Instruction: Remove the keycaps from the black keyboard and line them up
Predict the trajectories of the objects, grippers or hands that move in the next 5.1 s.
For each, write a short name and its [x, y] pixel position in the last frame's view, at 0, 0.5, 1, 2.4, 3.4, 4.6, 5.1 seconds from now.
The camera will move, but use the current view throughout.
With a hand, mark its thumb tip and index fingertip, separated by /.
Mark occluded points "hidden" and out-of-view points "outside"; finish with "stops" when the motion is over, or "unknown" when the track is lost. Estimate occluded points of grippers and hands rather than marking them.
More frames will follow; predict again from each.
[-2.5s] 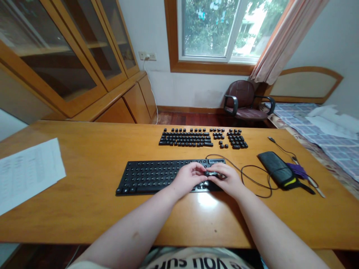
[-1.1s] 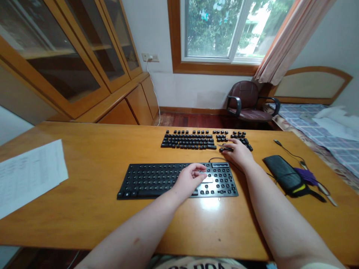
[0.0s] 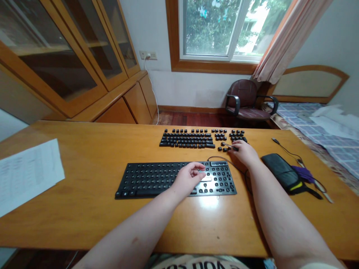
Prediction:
wire keycap puller: [234, 148] [233, 148] [231, 145] [232, 147] [234, 146] [225, 148] [230, 147]
right hand: [230, 150]/[230, 148] [228, 151]/[228, 148] [231, 147]/[225, 142] [231, 149]/[226, 146] [233, 148]/[231, 146] [221, 150]/[222, 149] [225, 149]/[226, 149]

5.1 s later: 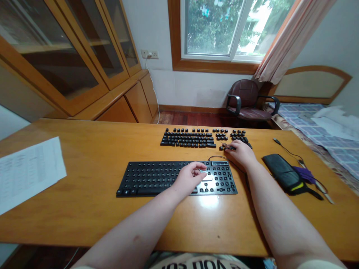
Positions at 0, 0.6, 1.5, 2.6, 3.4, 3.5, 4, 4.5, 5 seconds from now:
black keyboard: [177, 179] [177, 179] [177, 179] [177, 179] [177, 179] [178, 179] [187, 178] [188, 179] [191, 182]
wire keycap puller: [231, 147] [230, 147] [228, 147] [227, 147] [241, 135] [246, 135] [220, 178] [213, 178] [210, 196]
left hand: [206, 174]/[206, 169] [206, 174]/[206, 169] [206, 174]/[206, 169] [206, 175]/[206, 169] [206, 185]/[208, 167] [194, 199]/[197, 163] [181, 202]/[190, 165] [209, 200]/[206, 186] [208, 200]/[207, 198]
right hand: [226, 149]/[227, 148] [223, 151]/[224, 143] [222, 152]/[224, 146] [222, 151]/[224, 145] [238, 140]/[233, 138] [241, 140]/[234, 139] [212, 181]/[210, 177] [211, 178]/[210, 185] [206, 197]/[205, 197]

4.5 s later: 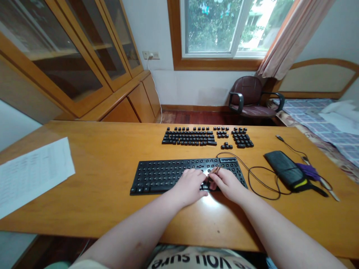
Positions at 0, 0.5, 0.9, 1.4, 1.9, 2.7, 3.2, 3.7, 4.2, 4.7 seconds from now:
wire keycap puller: [213, 175] [210, 192] [217, 181] [226, 172] [223, 173] [222, 179] [226, 170] [243, 159] [262, 152] [261, 152]
black keycap: hidden hidden [208, 192] [210, 180] [209, 178] [209, 182] [207, 178] [205, 173] [216, 149] [215, 145]
left hand: [209, 196]/[206, 183] [208, 197]/[207, 195] [214, 199]/[211, 194] [211, 182]/[212, 175] [211, 183]/[210, 173] [213, 188]/[214, 183] [212, 186]/[211, 172] [209, 178]/[208, 172] [215, 153]/[215, 150] [215, 150]/[214, 146]
right hand: [211, 175]/[210, 182] [206, 193]/[205, 193] [210, 182]/[209, 187] [220, 171]/[217, 177] [216, 172]/[214, 175] [218, 182]/[213, 184] [220, 168]/[218, 170] [241, 156]/[237, 159] [265, 146]/[259, 149] [262, 146]/[257, 149]

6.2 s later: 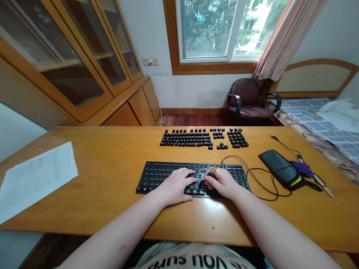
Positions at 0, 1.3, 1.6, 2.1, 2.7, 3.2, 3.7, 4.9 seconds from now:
wire keycap puller: [210, 175] [206, 182] [205, 184] [209, 180] [207, 179] [206, 179] [206, 185] [209, 185]
left hand: [191, 202]/[199, 181] [207, 203]/[200, 192] [207, 198]/[201, 194] [208, 198]/[206, 193] [208, 200]/[203, 192] [207, 201]/[203, 189] [209, 199]/[202, 195] [210, 205]/[203, 195]
right hand: [206, 177]/[206, 182] [203, 188]/[201, 191] [202, 189]/[201, 192] [206, 182]/[204, 187] [203, 184]/[204, 188] [201, 184]/[206, 189] [203, 189]/[203, 194] [204, 191]/[206, 195]

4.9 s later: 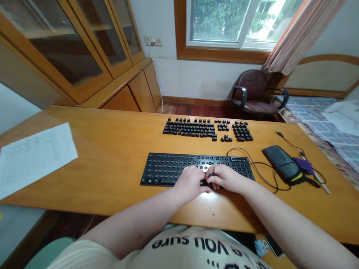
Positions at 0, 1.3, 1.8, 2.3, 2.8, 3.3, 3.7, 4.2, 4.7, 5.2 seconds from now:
wire keycap puller: [211, 176] [223, 174] [221, 171] [221, 175] [224, 173] [224, 172] [223, 178] [250, 152] [247, 153] [247, 152]
black keycap: [205, 183] [210, 176] [205, 177] [205, 178] [207, 178] [208, 177] [207, 176] [209, 144] [209, 140] [209, 139]
left hand: [211, 194]/[204, 184] [210, 186]/[210, 178] [208, 183]/[211, 176] [211, 184]/[212, 175] [207, 182]/[216, 180] [209, 183]/[213, 177] [208, 174]/[210, 174] [210, 148]/[211, 144] [210, 143]/[209, 140] [209, 142]/[209, 138]
right hand: [207, 181]/[208, 185] [216, 172]/[217, 180] [213, 171]/[210, 174] [214, 176]/[210, 181] [219, 174]/[213, 180] [220, 172]/[214, 178] [220, 179]/[215, 186] [245, 148]/[239, 153] stops

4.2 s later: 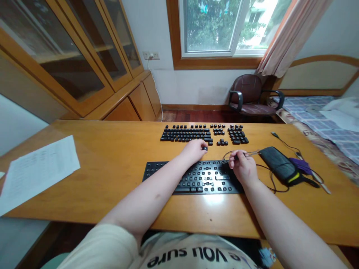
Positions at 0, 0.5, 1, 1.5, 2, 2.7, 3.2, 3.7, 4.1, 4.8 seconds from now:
wire keycap puller: [243, 155] [241, 155] [240, 155] [239, 155] [210, 174] [203, 179] [204, 182] [205, 179] [206, 179] [214, 167]
black keycap: [200, 190] [200, 190] [200, 190] [200, 190] [200, 190] [200, 190] [200, 190] [200, 190] [200, 190] [199, 178]
left hand: [206, 153]/[207, 148] [207, 148]/[206, 145] [206, 146]/[206, 143] [208, 142]/[205, 140] [195, 198]/[196, 179] [200, 195]/[200, 180] [205, 190]/[203, 183] [205, 191]/[205, 180] [205, 188]/[206, 181] [201, 181]/[204, 174]
right hand: [238, 151]/[234, 156] [236, 151]/[232, 156] [237, 151]/[232, 156] [234, 151]/[230, 155] [207, 175]/[207, 178] [199, 182]/[202, 187] [201, 187]/[200, 189] [202, 182]/[201, 187] [203, 182]/[200, 185] [208, 169]/[206, 171]

